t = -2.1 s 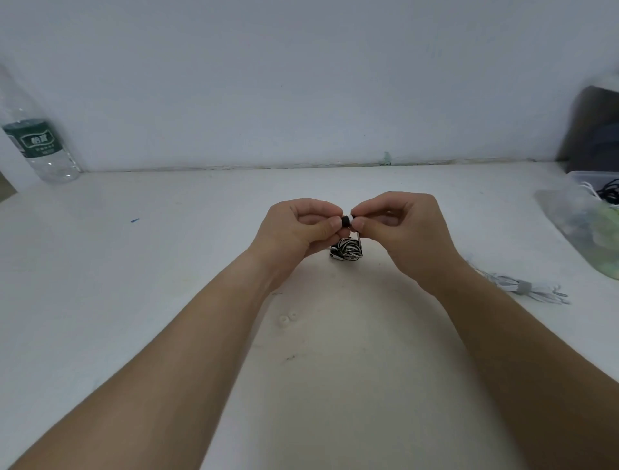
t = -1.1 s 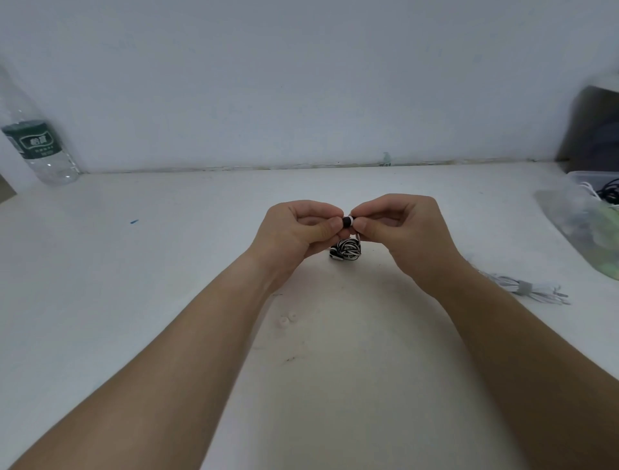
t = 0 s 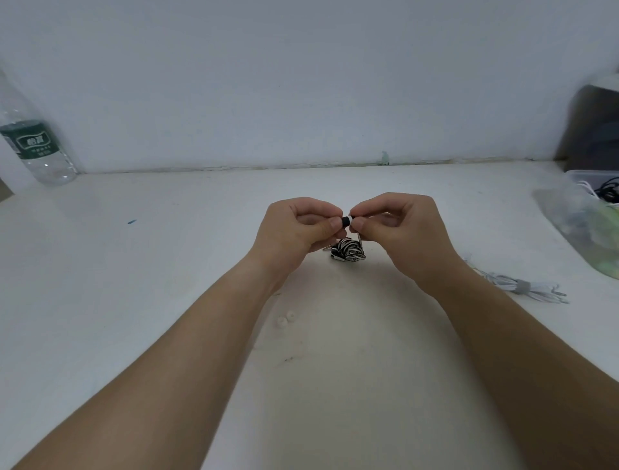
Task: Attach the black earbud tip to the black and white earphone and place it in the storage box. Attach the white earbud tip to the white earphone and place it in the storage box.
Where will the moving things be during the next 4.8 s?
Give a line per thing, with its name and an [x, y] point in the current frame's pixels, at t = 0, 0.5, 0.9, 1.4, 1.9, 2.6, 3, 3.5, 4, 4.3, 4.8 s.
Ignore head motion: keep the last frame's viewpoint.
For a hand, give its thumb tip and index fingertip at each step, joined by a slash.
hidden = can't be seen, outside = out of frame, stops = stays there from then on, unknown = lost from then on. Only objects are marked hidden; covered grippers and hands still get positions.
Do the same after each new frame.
black and white earphone: [347, 250] [350, 250] [351, 251] [404, 201] outside outside outside outside outside stops
black earbud tip: [345, 222] [353, 231] [370, 211] [398, 179] hidden hidden hidden hidden hidden hidden hidden
white earphone: [520, 287] [520, 287] [520, 287] [520, 287] [520, 287] [520, 287] [520, 287] [520, 287] [520, 287] [520, 287] [498, 227]
left hand: [337, 223]/[337, 217] [313, 242]/[334, 229] [341, 261]/[346, 235] [392, 190]/[380, 172] outside outside outside outside outside [551, 206]/[571, 207] [416, 229]/[464, 212]
right hand: [357, 223]/[354, 214] [360, 228]/[348, 221] [365, 234]/[345, 240] [405, 185]/[389, 185] outside outside outside outside outside [599, 244]/[567, 234] [516, 232]/[509, 232]

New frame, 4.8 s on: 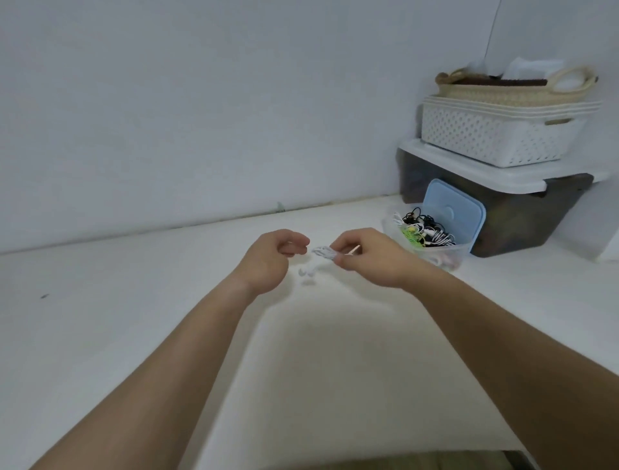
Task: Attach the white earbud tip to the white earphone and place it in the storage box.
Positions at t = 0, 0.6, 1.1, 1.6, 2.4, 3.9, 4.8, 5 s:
white earphone: [329, 254] [259, 275] [240, 298] [244, 301] stops
white earbud tip: [194, 348] [194, 348] [194, 348] hidden hidden [213, 278] stops
left hand: [276, 264]/[306, 247] [216, 270]/[221, 273] [210, 270]/[208, 285] [203, 337]/[199, 329] [199, 293]/[198, 281] [208, 283]/[205, 268] stops
right hand: [334, 257]/[329, 257] [262, 282]/[258, 278] [205, 278]/[206, 274] [216, 284]/[214, 285] [223, 284]/[217, 275] [220, 277]/[217, 273] stops

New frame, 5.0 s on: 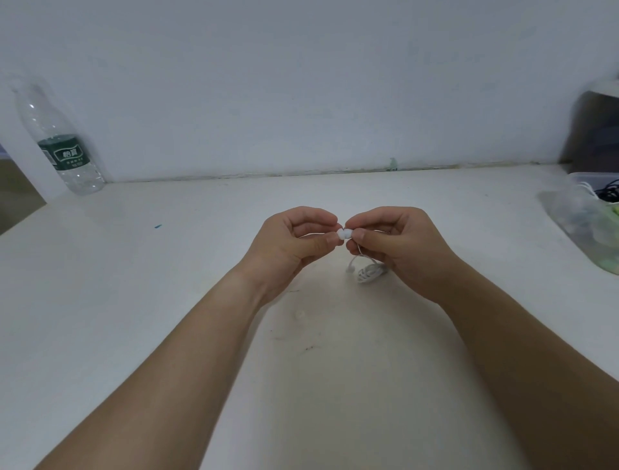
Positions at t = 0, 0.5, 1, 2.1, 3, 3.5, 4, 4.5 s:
white earphone: [368, 272] [371, 274] [376, 276] [366, 267] [346, 267] [366, 285] stops
white earbud tip: [341, 234] [340, 239] [343, 241] hidden hidden [327, 278] [335, 275] [335, 262]
white earbud tip: [300, 316] [300, 316] [300, 316] [300, 316] [300, 316] [307, 289] [313, 264] [319, 241]
left hand: [335, 240]/[334, 224] [340, 244]/[335, 228] [338, 248]/[335, 227] [342, 244]/[325, 244] [324, 256]/[322, 252] [315, 313]/[311, 297] [313, 259]/[314, 252] [316, 247]/[318, 235]
right hand: [352, 236]/[348, 229] [351, 242]/[353, 234] [354, 242]/[352, 232] [350, 237]/[348, 236] [342, 261]/[326, 250] [334, 256]/[333, 249] [337, 246]/[335, 242] [338, 242]/[337, 238]

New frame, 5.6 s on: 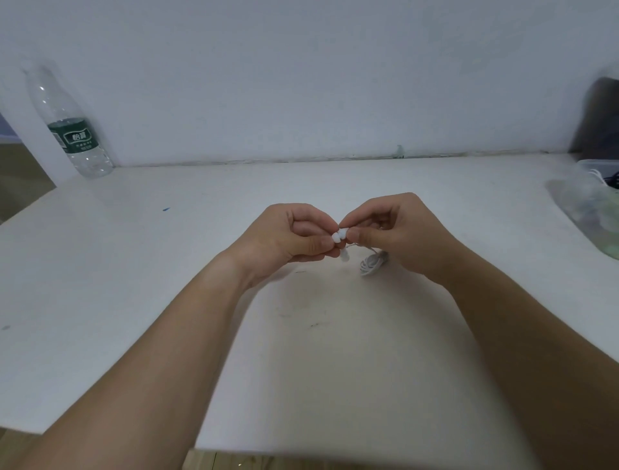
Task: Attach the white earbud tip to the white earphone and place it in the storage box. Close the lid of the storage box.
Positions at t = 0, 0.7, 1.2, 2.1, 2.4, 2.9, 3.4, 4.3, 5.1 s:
white earphone: [373, 263] [375, 265] [372, 256] outside outside outside outside outside hidden
blue storage box lid: hidden hidden outside outside outside outside outside outside [596, 189]
left hand: [334, 242]/[336, 232] [343, 232]/[339, 230] [337, 249]/[347, 239] outside outside outside [604, 170]/outside [606, 192]/[582, 167] [575, 178]/[561, 168]
right hand: [347, 232]/[342, 227] [345, 233]/[343, 227] [373, 261]/[359, 250] outside outside outside outside outside outside

